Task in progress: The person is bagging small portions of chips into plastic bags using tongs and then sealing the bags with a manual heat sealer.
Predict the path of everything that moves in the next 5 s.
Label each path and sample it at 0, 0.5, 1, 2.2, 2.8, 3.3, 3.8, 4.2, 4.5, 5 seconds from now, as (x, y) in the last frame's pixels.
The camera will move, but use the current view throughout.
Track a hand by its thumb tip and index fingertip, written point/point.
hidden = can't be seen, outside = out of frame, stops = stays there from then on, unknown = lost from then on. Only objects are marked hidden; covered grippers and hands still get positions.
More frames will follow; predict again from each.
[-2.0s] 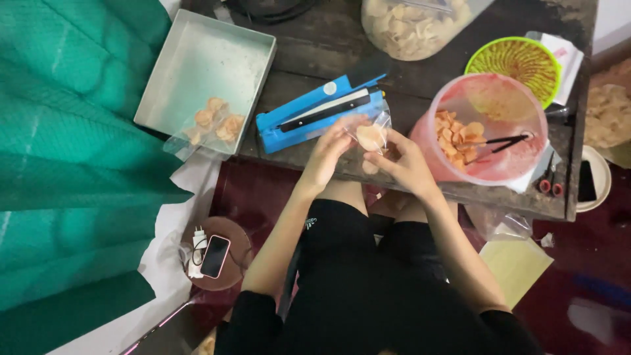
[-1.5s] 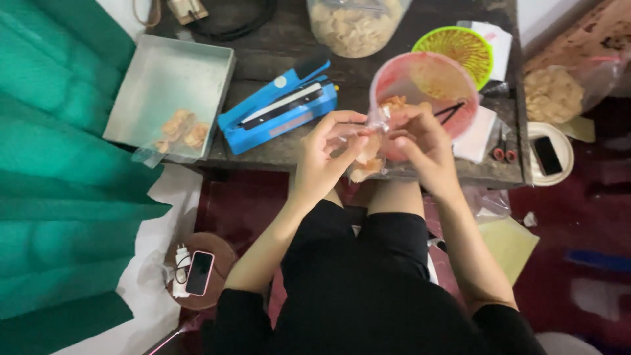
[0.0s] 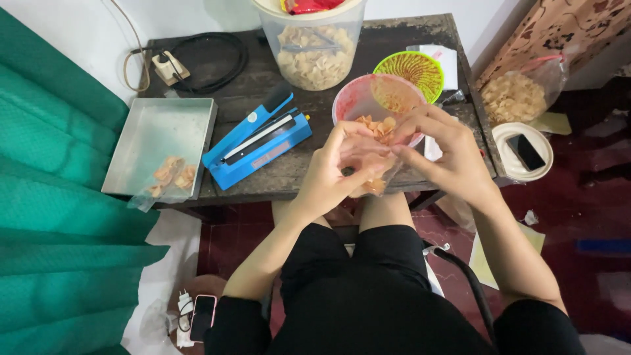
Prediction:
small sealed bag of chips: (373, 173) (366, 163) (365, 156) (299, 178) (225, 168) (165, 169) (180, 174) (188, 166) stops
left hand: (381, 166)/(368, 131) (374, 145)/(354, 113) (370, 143)/(351, 114) (265, 164)/(262, 168) (202, 171)/(188, 171) (141, 157)/(130, 153) (162, 172)/(152, 158) (144, 136)/(144, 121) (179, 108)/(194, 73) (484, 149)/(496, 114)
right hand: (390, 149)/(393, 143) (380, 138)/(383, 129) (391, 131)/(395, 122) (311, 150)/(311, 146) (211, 159)/(210, 150) (144, 153)/(136, 151) (155, 173)/(148, 161) (141, 164)/(122, 143) (252, 141)/(237, 120) (540, 72)/(524, 51)

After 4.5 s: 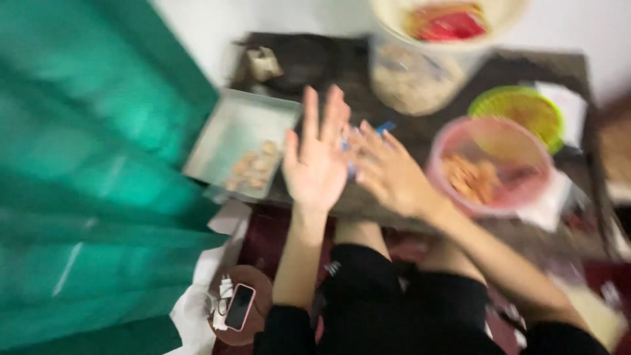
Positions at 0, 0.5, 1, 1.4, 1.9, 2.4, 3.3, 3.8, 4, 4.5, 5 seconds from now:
small open clear plastic bag: hidden hidden (559, 178) (560, 182) (612, 195) outside (533, 206) (519, 216) (535, 217) (525, 222) (522, 218)
left hand: (293, 127)/(313, 89) (627, 239)/outside (553, 213)/(556, 182) (547, 213)/(551, 186) (605, 202)/(613, 184) (627, 203)/(621, 170) (535, 215)/(549, 124) (527, 228)/(562, 138) (536, 218)/(568, 139) (541, 226)/(566, 137) (522, 230)/(545, 159)
right hand: (358, 176)/(345, 147) outside (565, 206)/(576, 181) (569, 196)/(571, 177) outside/(630, 172) outside (533, 204)/(539, 182) (547, 216)/(538, 217) (561, 206)/(562, 207) (570, 213)/(536, 228) (573, 225)/(525, 225)

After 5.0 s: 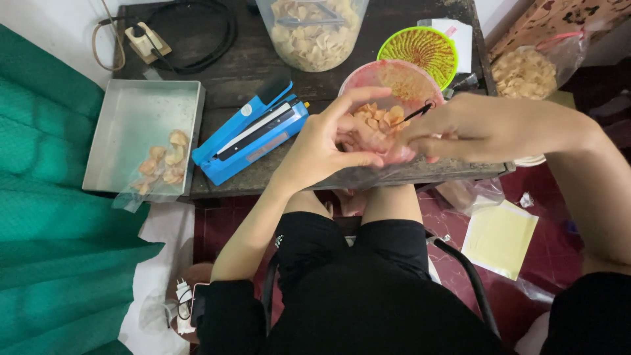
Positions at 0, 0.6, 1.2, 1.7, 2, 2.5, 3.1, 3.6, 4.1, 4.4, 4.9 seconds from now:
small open clear plastic bag: (383, 156) (366, 146) (375, 144) (371, 136) (371, 142) (373, 141) (392, 109) (396, 81) (394, 75) (397, 76) (398, 79)
metal tongs with black handles: (416, 113) (416, 113) (416, 113) (416, 113) (416, 113) (416, 113) (416, 113) (402, 121) (390, 127) (391, 131) hidden
left hand: (386, 166)/(387, 95) (382, 176)/(383, 107) (393, 180)/(399, 91) (387, 139)/(385, 97) (388, 159)/(381, 116) (391, 155)/(388, 100) (392, 107)/(394, 109) (390, 87)/(405, 69) (387, 81)/(398, 58) (386, 82)/(396, 58) (392, 81)/(398, 59)
right hand: (416, 151)/(391, 161) (390, 170)/(385, 176) (392, 162)/(389, 172) (380, 162)/(376, 161) (374, 172)/(384, 158) (380, 167)/(394, 147) (443, 100)/(429, 82) (402, 111)/(387, 106) (402, 111)/(389, 116) (404, 121)/(402, 130) (403, 120)/(394, 122)

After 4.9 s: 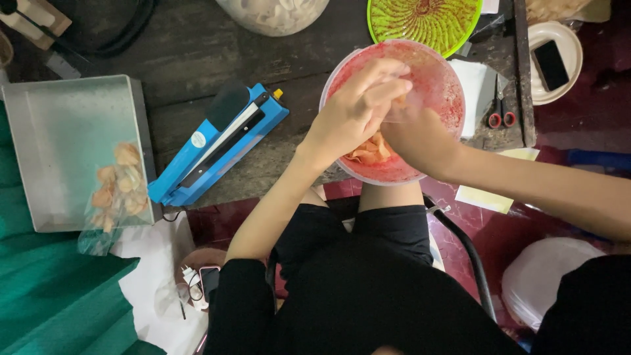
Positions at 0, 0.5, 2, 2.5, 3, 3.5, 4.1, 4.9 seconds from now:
small open clear plastic bag: (402, 106) (395, 108) (403, 151) (406, 145) (411, 128) (411, 104) (405, 109) (406, 130)
metal tongs with black handles: hidden hidden (515, 84) (470, 90) (491, 75) (498, 52) (490, 59) (520, 85)
left hand: (392, 96)/(402, 85) (388, 94)/(406, 84) (415, 149)/(422, 123) (425, 159)/(413, 118) (418, 135)/(416, 101) (423, 115)/(423, 65) (415, 115)/(424, 60) (421, 143)/(449, 97)
right hand: (404, 117)/(393, 119) (405, 108)/(398, 112) (524, 114)/(516, 83) (476, 107)/(466, 89) (495, 86)/(482, 70) (501, 65)/(489, 43) (532, 45)/(516, 34) (575, 18)/(540, 61)

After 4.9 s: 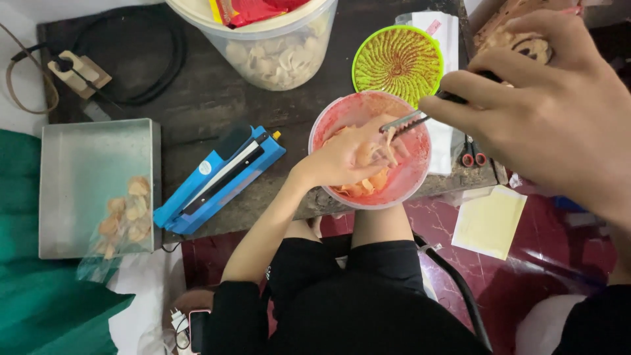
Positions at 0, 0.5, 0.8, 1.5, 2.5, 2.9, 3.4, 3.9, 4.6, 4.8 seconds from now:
small open clear plastic bag: (373, 153) (373, 168) (378, 175) (344, 140) (342, 130) (341, 131) (360, 171) (379, 204) (379, 208) (381, 208)
metal tongs with black handles: (434, 106) (446, 129) (410, 163) (405, 135) (354, 175) (389, 153) (473, 101) (444, 171) (464, 168) (463, 169)
left hand: (386, 164)/(403, 127) (392, 180)/(410, 134) (393, 187)/(410, 152) (363, 138)/(366, 118) (363, 130)/(368, 108) (364, 133)/(369, 112) (381, 182)/(398, 159) (398, 219)/(426, 207) (400, 224)/(426, 192) (405, 224)/(432, 185)
right hand: (455, 63)/(444, 91) (503, 92)/(458, 116) (445, 129)/(431, 155) (449, 126)/(432, 121) (364, 138)/(364, 143) (377, 145)/(379, 153) (472, 111)/(459, 88) (451, 192)/(421, 165) (497, 168)/(472, 154) (500, 164)/(474, 151)

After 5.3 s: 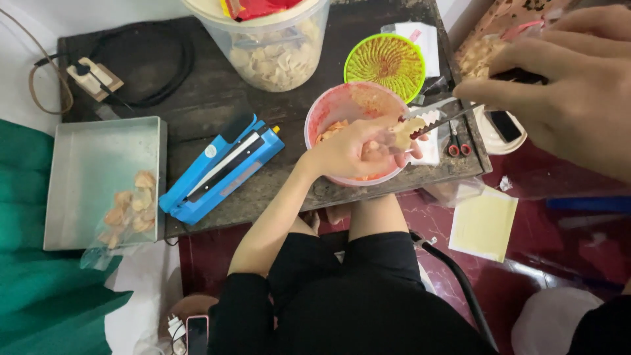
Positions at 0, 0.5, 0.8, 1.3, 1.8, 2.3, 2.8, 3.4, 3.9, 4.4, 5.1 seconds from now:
small open clear plastic bag: (383, 148) (378, 147) (373, 146) (367, 130) (365, 127) (364, 128) (354, 126) (342, 108) (340, 98) (333, 95) (342, 115)
metal tongs with black handles: (458, 105) (415, 127) (403, 130) (423, 103) (396, 97) (394, 103) (411, 87) hidden hidden (367, 104) (449, 44)
left hand: (398, 162)/(420, 127) (399, 161)/(414, 124) (397, 161)/(394, 119) (379, 146)/(392, 127) (381, 147)/(392, 112) (378, 144)/(388, 99) (372, 139)/(381, 117) (367, 110)/(363, 94) (366, 105)/(355, 81) (356, 100)/(352, 78) (357, 119)/(372, 113)
right hand: (500, 79)/(466, 88) (456, 108)/(416, 112) (447, 112)/(389, 107) (444, 110)/(422, 81) (448, 58)/(448, 87) (449, 72)/(434, 90) (447, 77)/(421, 60) (384, 113)/(378, 122) (355, 123)/(358, 120) (373, 107)/(374, 104) (450, 48)/(446, 35)

